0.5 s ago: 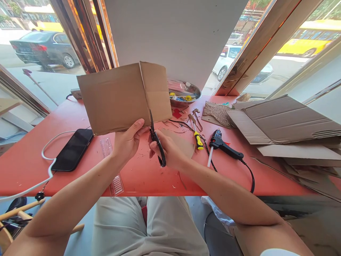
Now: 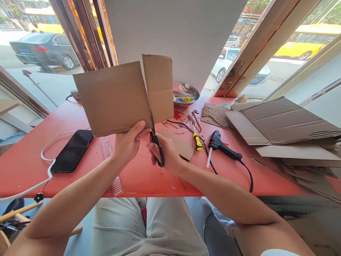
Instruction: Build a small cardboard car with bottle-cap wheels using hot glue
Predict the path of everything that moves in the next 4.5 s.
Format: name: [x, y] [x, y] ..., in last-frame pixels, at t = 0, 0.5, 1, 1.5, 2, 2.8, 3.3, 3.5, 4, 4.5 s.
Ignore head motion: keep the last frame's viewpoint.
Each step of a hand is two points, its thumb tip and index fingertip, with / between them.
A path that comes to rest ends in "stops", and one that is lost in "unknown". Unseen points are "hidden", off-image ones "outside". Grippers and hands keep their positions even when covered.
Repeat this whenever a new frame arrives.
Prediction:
black-handled scissors: [155, 139] [158, 138] [163, 138] [176, 121] [193, 110] [196, 112] [184, 117] [182, 123] [189, 115] [184, 116]
large cardboard sheet: [113, 99] [119, 103] [128, 105] [128, 101] [152, 92] [158, 105] [147, 103] [150, 98] [151, 103] [144, 111]
rectangular cardboard offcut: [159, 87] [166, 91] [166, 87] [189, 129] stops
left hand: [148, 120]/[136, 114] [154, 124]/[143, 120] [162, 130]/[153, 132] [156, 127]/[146, 117] [136, 111]/[130, 116] [152, 129]/[144, 125] [158, 131]/[151, 121] [165, 137]/[153, 131] [165, 137]/[153, 127] [160, 133]/[152, 127]
right hand: [137, 140]/[151, 147] [143, 134]/[153, 144] [149, 129]/[156, 142] [154, 121]/[162, 130] [176, 116]/[180, 116] [171, 112]/[176, 110] [158, 123]/[170, 122] [162, 122]/[169, 122] [164, 120]/[176, 120] [162, 118]/[166, 122]

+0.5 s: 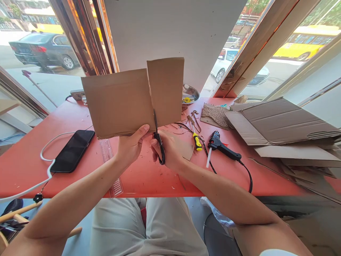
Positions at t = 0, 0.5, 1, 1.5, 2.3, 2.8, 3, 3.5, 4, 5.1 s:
black-handled scissors: [158, 138] [163, 138] [176, 121] [193, 110] [196, 113] [184, 118] [182, 124] [189, 116] [183, 116] [156, 142]
large cardboard sheet: [119, 103] [128, 105] [128, 102] [152, 92] [157, 105] [147, 103] [150, 99] [151, 104] [144, 111] [105, 106]
rectangular cardboard offcut: [166, 91] [166, 88] [188, 129] stops
left hand: [154, 124]/[143, 120] [162, 130]/[153, 132] [156, 127]/[146, 117] [136, 111]/[129, 116] [152, 129]/[143, 126] [158, 131]/[151, 122] [165, 137]/[153, 131] [165, 137]/[153, 127] [160, 133]/[152, 128] [147, 117]/[144, 124]
right hand: [143, 135]/[153, 144] [149, 129]/[156, 142] [154, 121]/[162, 130] [176, 117]/[180, 116] [171, 112]/[176, 111] [158, 123]/[170, 123] [162, 123]/[169, 122] [164, 120]/[176, 121] [161, 118]/[166, 122] [139, 141]/[152, 145]

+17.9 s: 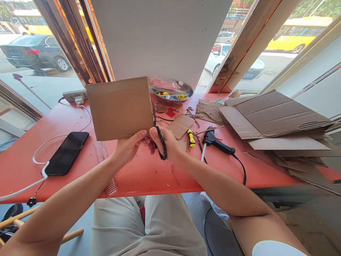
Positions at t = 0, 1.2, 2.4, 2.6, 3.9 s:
black-handled scissors: [158, 133] [158, 132] [186, 102] [232, 91] [167, 130]
large cardboard sheet: [120, 109] [123, 110] [143, 111] [199, 73] [204, 112]
left hand: [154, 133]/[144, 138] [153, 134]/[144, 139] [142, 136]/[128, 136] [129, 112]/[115, 121] [120, 103]/[109, 118]
right hand: [141, 124]/[150, 142] [140, 123]/[145, 143] [161, 115]/[179, 112] [202, 91]/[218, 96] [172, 130]/[168, 132]

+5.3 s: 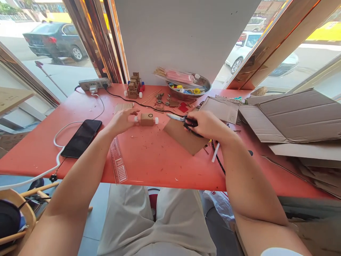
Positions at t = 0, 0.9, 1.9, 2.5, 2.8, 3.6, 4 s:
black-handled scissors: [185, 120] [210, 105] [210, 106] [204, 99] [182, 110] [176, 116] [167, 128]
tapered cardboard scrap: [185, 137] [201, 119] [200, 129] stops
small square cardboard piece: [123, 108] [126, 108] [130, 109] [117, 96] [141, 99] [145, 106] [140, 102]
left hand: [138, 124]/[140, 112] [124, 113]/[125, 111] [130, 113]/[122, 106] [118, 95]/[110, 99] [144, 108]/[137, 100] [154, 114]/[147, 111] [151, 113]/[142, 105]
right hand: [185, 128]/[191, 127] [197, 112]/[211, 111] [199, 109]/[211, 112] [189, 99]/[192, 108] [178, 112]/[171, 120] [157, 123]/[171, 124] [165, 131]/[164, 137]

